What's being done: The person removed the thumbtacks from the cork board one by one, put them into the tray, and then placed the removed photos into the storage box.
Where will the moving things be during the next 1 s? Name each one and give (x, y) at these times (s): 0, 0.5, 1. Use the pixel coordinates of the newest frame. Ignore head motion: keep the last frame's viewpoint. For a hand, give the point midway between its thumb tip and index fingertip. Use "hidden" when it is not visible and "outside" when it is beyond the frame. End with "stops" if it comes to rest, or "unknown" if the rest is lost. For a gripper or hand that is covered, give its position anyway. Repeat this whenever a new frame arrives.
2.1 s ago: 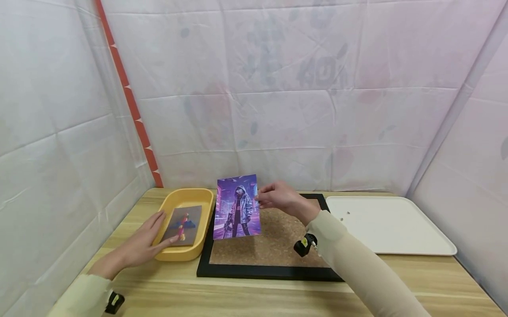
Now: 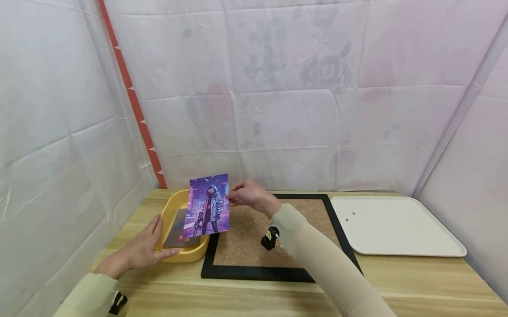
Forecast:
purple cyberpunk photo: (207, 205) (203, 207) (198, 212)
right hand: (229, 198) (225, 200) (219, 205)

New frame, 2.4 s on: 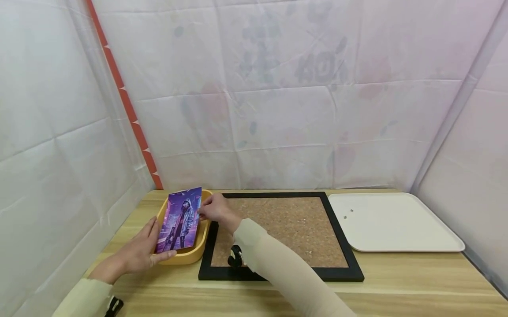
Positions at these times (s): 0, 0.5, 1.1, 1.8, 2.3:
purple cyberpunk photo: (180, 219) (179, 220) (181, 224) (180, 224) (183, 230)
right hand: (200, 213) (199, 216) (203, 215) (201, 219) (206, 224)

